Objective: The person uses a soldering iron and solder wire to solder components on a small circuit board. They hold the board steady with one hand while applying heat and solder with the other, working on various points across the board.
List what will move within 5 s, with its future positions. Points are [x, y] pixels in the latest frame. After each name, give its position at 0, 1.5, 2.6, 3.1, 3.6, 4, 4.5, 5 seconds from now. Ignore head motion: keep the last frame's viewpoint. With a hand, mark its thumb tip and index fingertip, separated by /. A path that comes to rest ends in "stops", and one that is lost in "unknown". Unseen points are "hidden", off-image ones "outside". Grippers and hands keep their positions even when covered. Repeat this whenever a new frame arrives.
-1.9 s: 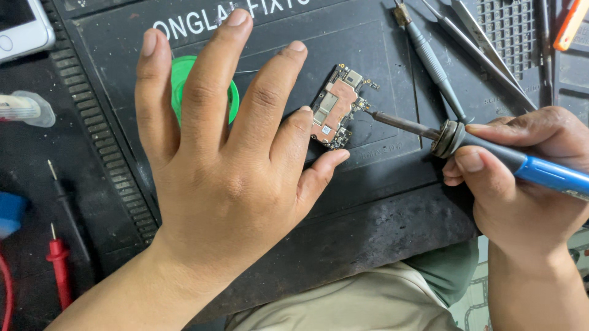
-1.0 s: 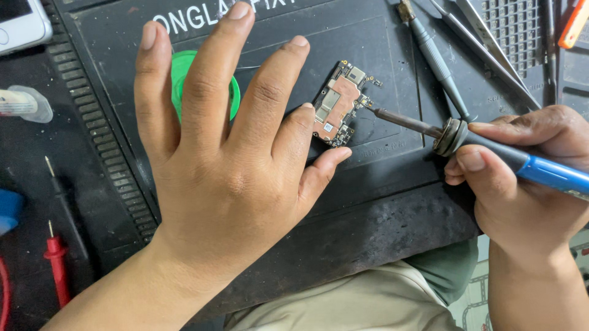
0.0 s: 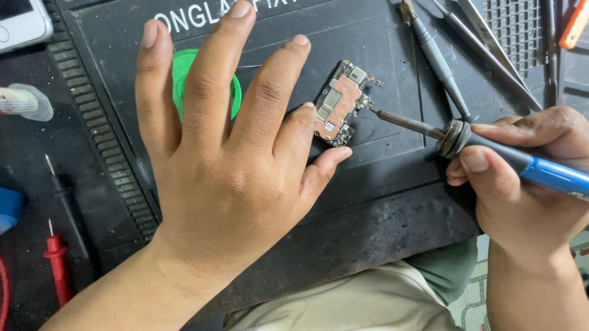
blue-handled soldering iron: [483, 148] [478, 149] [477, 149] [476, 150] [476, 150] [471, 150] [469, 149] [474, 150]
small circuit board with copper shield: [341, 103] [339, 102] [339, 102] [338, 102] [333, 96] [330, 90] stops
left hand: [358, 134]/[287, 125] [357, 122]/[285, 121] [356, 117]/[282, 128] [356, 117]/[282, 129] [345, 136]/[281, 120] [346, 120]/[277, 108] [348, 110]/[277, 110] [348, 114]/[276, 109]
right hand: [470, 146]/[497, 138] [462, 149]/[492, 139] [462, 147]/[493, 140] [458, 149]/[489, 140] [457, 149]/[490, 136] [452, 153]/[483, 136] [451, 152]/[481, 137] [454, 149]/[487, 138]

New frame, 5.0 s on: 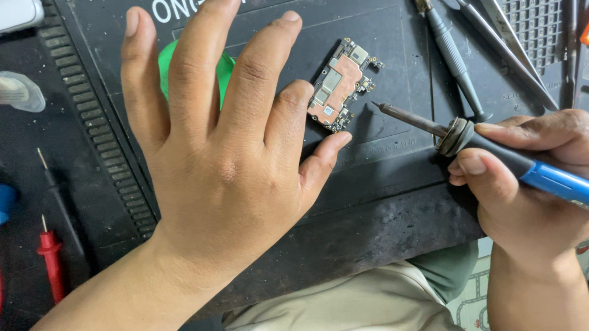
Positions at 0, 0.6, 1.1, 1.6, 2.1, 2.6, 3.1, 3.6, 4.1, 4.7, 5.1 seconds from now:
left hand: [360, 109]/[282, 103] [348, 113]/[286, 108] [346, 112]/[286, 108] [355, 113]/[287, 107] stops

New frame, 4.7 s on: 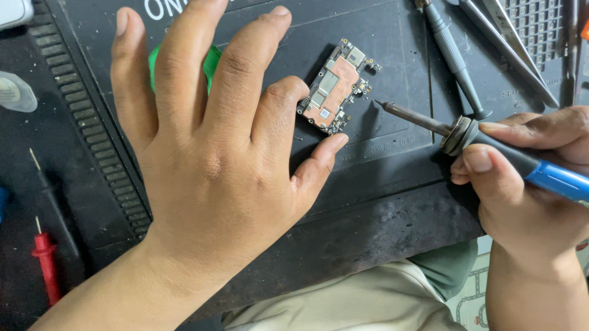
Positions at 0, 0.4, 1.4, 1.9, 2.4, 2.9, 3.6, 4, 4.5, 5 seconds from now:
blue-handled soldering iron: [490, 147] [489, 147] [481, 148] [485, 147] [481, 146] [482, 145] [479, 146] [499, 149] [486, 199] [457, 174]
small circuit board with copper shield: [334, 87] [331, 87] [329, 88] [329, 88] [329, 88] [329, 88] [330, 88] [328, 83] [336, 86] [330, 71]
left hand: [349, 107]/[277, 105] [351, 111]/[274, 106] [349, 113]/[272, 106] [350, 113]/[272, 108] [348, 115]/[271, 111] [351, 114]/[271, 111] [347, 119]/[271, 111] [320, 114]/[268, 105] [322, 123]/[287, 92] [331, 103]/[281, 87]
right hand: [472, 142]/[504, 136] [468, 145]/[498, 132] [458, 148]/[492, 137] [463, 145]/[494, 132] [461, 148]/[494, 133] [462, 144]/[495, 131] [456, 149]/[496, 134] [482, 145]/[511, 131] [463, 198]/[507, 182] [428, 182]/[464, 156]

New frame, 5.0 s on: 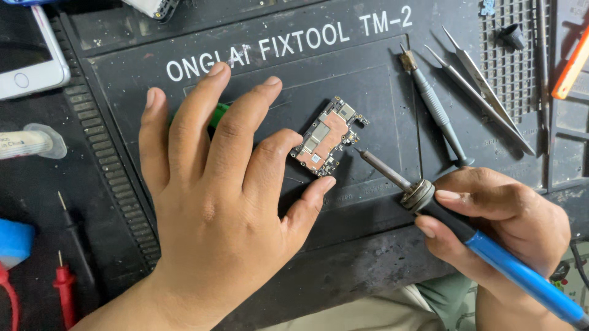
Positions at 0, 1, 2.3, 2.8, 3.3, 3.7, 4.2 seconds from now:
blue-handled soldering iron: [444, 217] [444, 215] [452, 212] [446, 207] [446, 207] [454, 206] [452, 206]
left hand: [328, 163]/[285, 146] [327, 162]/[283, 147] [311, 168]/[278, 144] [210, 144]/[203, 106] [246, 153]/[238, 123] [314, 165]/[266, 138] [317, 164]/[271, 144]
right hand: [418, 222]/[449, 202] [420, 218]/[446, 196] [430, 215]/[460, 205] [421, 214]/[454, 202] [419, 213]/[454, 201] [429, 207]/[464, 198] [425, 208]/[461, 200]

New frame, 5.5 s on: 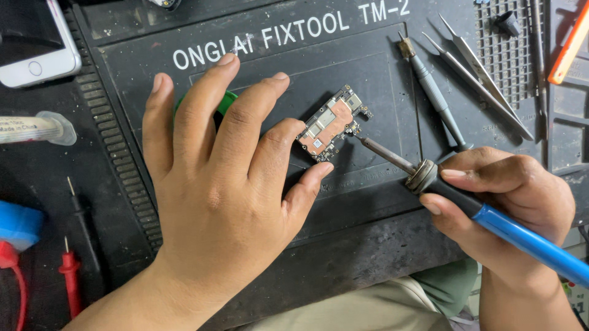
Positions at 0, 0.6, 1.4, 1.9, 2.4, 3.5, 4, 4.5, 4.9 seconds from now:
blue-handled soldering iron: [450, 194] [448, 194] [450, 194] [450, 193] [490, 193] [533, 205] [543, 202] [501, 200] [482, 192]
short piece of solder wire: [293, 165] [293, 165] [293, 165] [293, 165] [293, 165] [293, 165] [328, 173] [377, 185] [375, 179]
left hand: [327, 143]/[285, 136] [325, 142]/[285, 138] [326, 144]/[284, 137] [325, 144]/[283, 139] [320, 145]/[284, 137] [263, 166]/[262, 190] [297, 161]/[297, 153] [401, 237]/[387, 227] [411, 234]/[393, 232]
right hand: [423, 201]/[459, 186] [422, 201]/[457, 186] [424, 199]/[459, 184] [425, 199]/[458, 184] [476, 189]/[502, 182] [537, 193]/[534, 183] [557, 207]/[544, 178] [405, 227]/[473, 221] [402, 211]/[455, 213]

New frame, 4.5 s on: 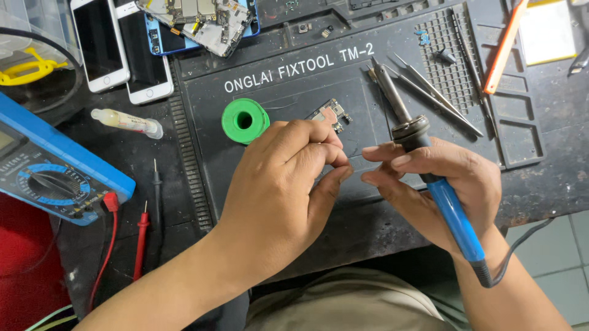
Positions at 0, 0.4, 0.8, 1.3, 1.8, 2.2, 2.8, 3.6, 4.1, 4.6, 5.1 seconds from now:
blue-handled soldering iron: [421, 155] [417, 157] [426, 153] [427, 154] [438, 151] [414, 181] [410, 191] [405, 186] stops
short piece of solder wire: [351, 160] [356, 163] [358, 154] [364, 155] hidden hidden hidden hidden hidden hidden hidden
left hand: [344, 164]/[338, 161] [350, 162]/[343, 166] [340, 163]/[337, 164] [359, 167]/[358, 162] [322, 140]/[326, 140] [325, 113]/[320, 127] [326, 111]/[322, 127] [322, 115]/[322, 131] [323, 115]/[323, 133] [323, 115]/[323, 133] [326, 119]/[326, 132]
right hand: [367, 184]/[403, 168] [369, 178]/[398, 171] [377, 169]/[409, 170] [377, 171]/[409, 167] [401, 185]/[416, 161] [405, 190]/[427, 174] [394, 196]/[414, 185] [389, 192]/[411, 177] [388, 191]/[412, 179] [387, 191]/[412, 180] [387, 192]/[410, 175]

